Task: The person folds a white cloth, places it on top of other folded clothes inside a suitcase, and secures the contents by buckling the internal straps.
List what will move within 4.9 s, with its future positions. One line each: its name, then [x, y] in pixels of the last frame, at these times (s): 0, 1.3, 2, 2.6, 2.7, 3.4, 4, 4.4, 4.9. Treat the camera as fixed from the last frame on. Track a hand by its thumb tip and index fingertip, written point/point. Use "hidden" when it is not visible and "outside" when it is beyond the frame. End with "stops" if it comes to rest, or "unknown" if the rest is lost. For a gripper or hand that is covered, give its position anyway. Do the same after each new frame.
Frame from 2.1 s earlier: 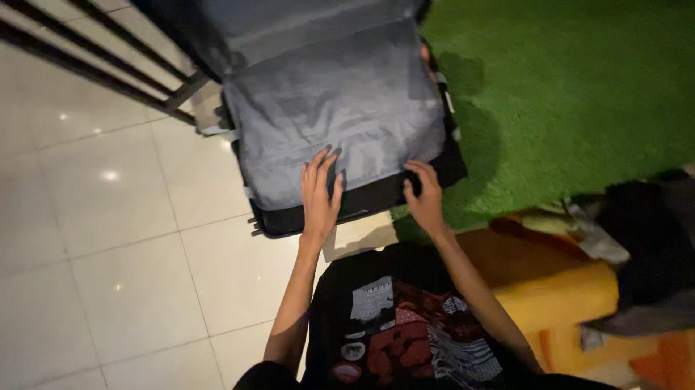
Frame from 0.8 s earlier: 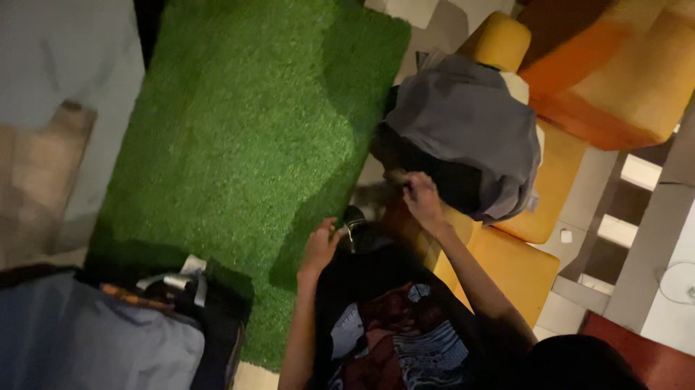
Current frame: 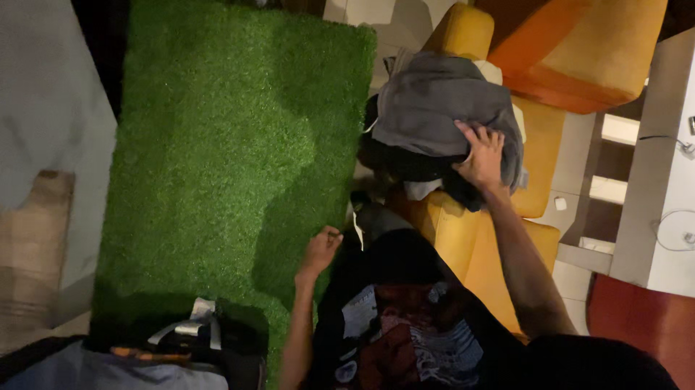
white towel: hidden hidden [457, 114] [457, 114] [457, 114] [441, 139] [468, 152] [461, 186] [331, 204]
dark gray garment: [445, 108] [472, 18] [468, 34] [464, 36] stops
black garment with drawstring: [418, 165] [438, 91] [452, 72] [445, 69] [444, 69] [441, 75] stops
beige garment with black label: [421, 188] [447, 152] [450, 110] [449, 96] [447, 96] [449, 105] [453, 108] [452, 113] [457, 107]
left hand: [342, 236]/[336, 232] [413, 159]/[387, 152] [438, 78]/[443, 86] [426, 164]/[411, 149] [420, 162]/[411, 153] [421, 171]/[420, 169] [433, 222]/[440, 211] [390, 273]/[416, 242] [320, 243]/[302, 203]
right hand: [454, 165]/[458, 122] [489, 70]/[498, 31] [472, 110]/[492, 41] [467, 105]/[486, 43] [467, 104]/[486, 43] [452, 132]/[462, 80] [451, 133]/[460, 85] stops

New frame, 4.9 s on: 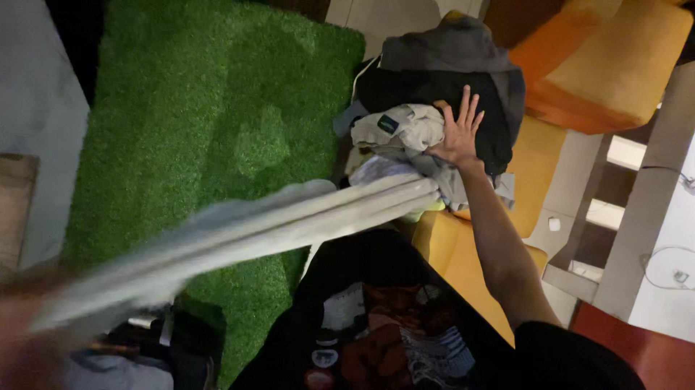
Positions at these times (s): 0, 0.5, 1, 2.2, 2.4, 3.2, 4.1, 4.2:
white towel: [239, 233] [84, 187] [156, 182] [191, 194] [196, 193] [195, 181] outside outside
beige garment with black label: [410, 132] [402, 141] [367, 137] stops
left hand: [215, 275]/[193, 235] [104, 174]/[58, 152] [227, 232]/[210, 232] [267, 287]/[261, 289] [219, 263]/[208, 270] [129, 243]/[155, 228] outside outside
right hand: [423, 153]/[436, 106] [422, 151]/[436, 105] [421, 147]/[431, 106] [358, 151]/[353, 149] [289, 129]/[288, 126] [165, 104]/[177, 105] unknown

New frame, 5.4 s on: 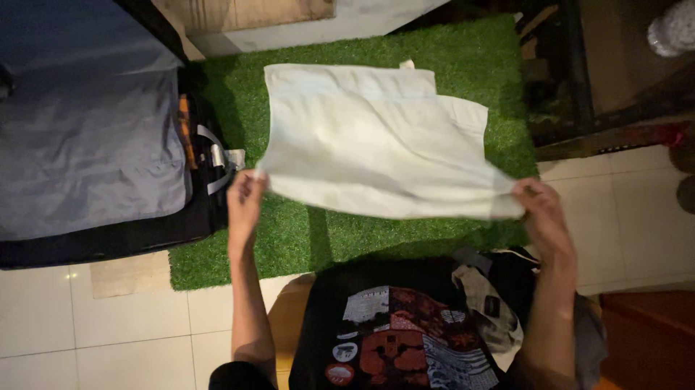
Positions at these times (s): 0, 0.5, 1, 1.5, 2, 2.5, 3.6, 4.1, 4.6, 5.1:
white towel: [375, 146] [403, 37] [384, 54] [380, 150] [383, 169] [385, 172] [383, 160] [383, 148] [390, 144] [384, 142]
right hand: [513, 188]/[511, 192] outside [672, 113]/[645, 109] [476, 214]/[478, 219] [481, 237]/[485, 237] [460, 127]/[461, 118] [454, 85]/[455, 71] [453, 86]/[458, 72] [476, 80]/[481, 73] [469, 94]/[481, 83]

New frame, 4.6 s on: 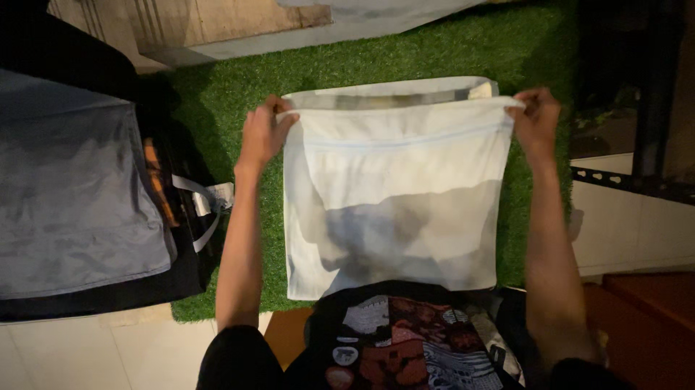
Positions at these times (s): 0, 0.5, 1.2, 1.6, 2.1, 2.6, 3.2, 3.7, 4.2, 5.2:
white towel: [395, 193] [390, 181] [392, 188] [390, 204] [390, 226] [391, 193] [392, 172] [388, 170] [389, 170] [369, 224]
left hand: [294, 114]/[288, 109] [287, 131]/[266, 117] [302, 266]/[288, 265] [299, 291]/[294, 284] [275, 274]/[284, 260] [282, 184]/[272, 182] [280, 144]/[266, 133] [362, 185]/[345, 160] [300, 191]/[275, 185] [283, 242]/[270, 240]
right hand: [509, 106]/[517, 99] [497, 111]/[514, 97] [482, 261]/[488, 258] [487, 289]/[490, 279] [523, 266]/[520, 257] [505, 176]/[503, 174] [504, 136]/[515, 120] [411, 180]/[416, 153] [479, 182]/[509, 174] [460, 233]/[467, 231]

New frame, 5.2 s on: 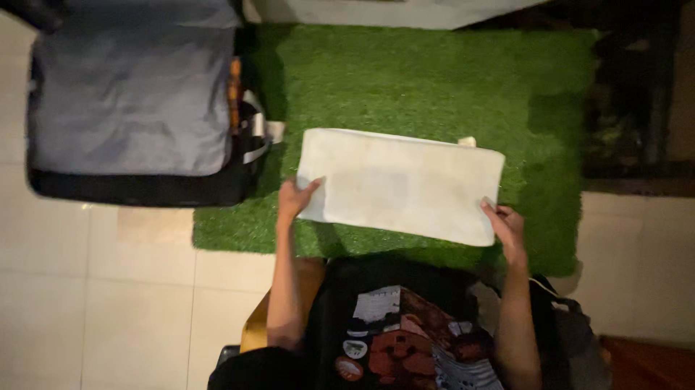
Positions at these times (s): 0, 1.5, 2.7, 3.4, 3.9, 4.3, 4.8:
white towel: [400, 186] [379, 177] [379, 177] [379, 177] [395, 181] [402, 183] [390, 197]
gray suitcase divider flap: [132, 103] [139, 94] outside [147, 8] stops
left hand: [320, 184]/[306, 185] [56, 156]/[46, 130] [130, 26]/outside [281, 186]/[287, 172] [327, 189]/[306, 179] [329, 191]/[326, 192] [292, 168]/[295, 154]
right hand: [483, 207]/[489, 212] [199, 162]/[205, 145] [168, 17]/outside [381, 204]/[381, 197] [471, 209]/[502, 211] [476, 214]/[482, 222] [503, 216]/[504, 212]

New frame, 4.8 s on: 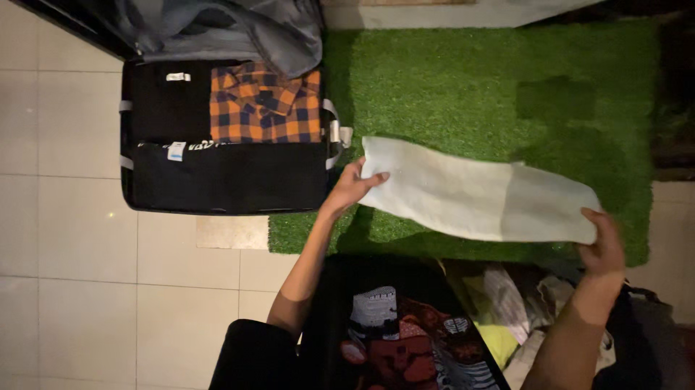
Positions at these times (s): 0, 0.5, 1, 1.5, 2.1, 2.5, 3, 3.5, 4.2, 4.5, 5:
white towel: [478, 197] [314, 136] [235, 128] [243, 130] [237, 133] [245, 135] [252, 136] [253, 134] [259, 137] stops
left hand: [385, 176]/[382, 162] [151, 136]/[152, 109] [123, 162]/[125, 159] [121, 164]/[109, 159] [133, 126]/[108, 103] [129, 115]/[126, 97] [130, 120]/[121, 99] [130, 136]/[122, 120] [98, 145]/[100, 133] [109, 151]/[137, 166] [140, 152]/[158, 167]
right hand: [587, 209]/[583, 205] [450, 146]/[474, 122] [314, 159]/[327, 152] [318, 173]/[334, 165] [277, 114]/[299, 93] [276, 110]/[295, 90] [271, 110]/[289, 90] [260, 123]/[280, 101] [310, 134]/[327, 121] [365, 155]/[363, 161] [355, 142]/[358, 146]

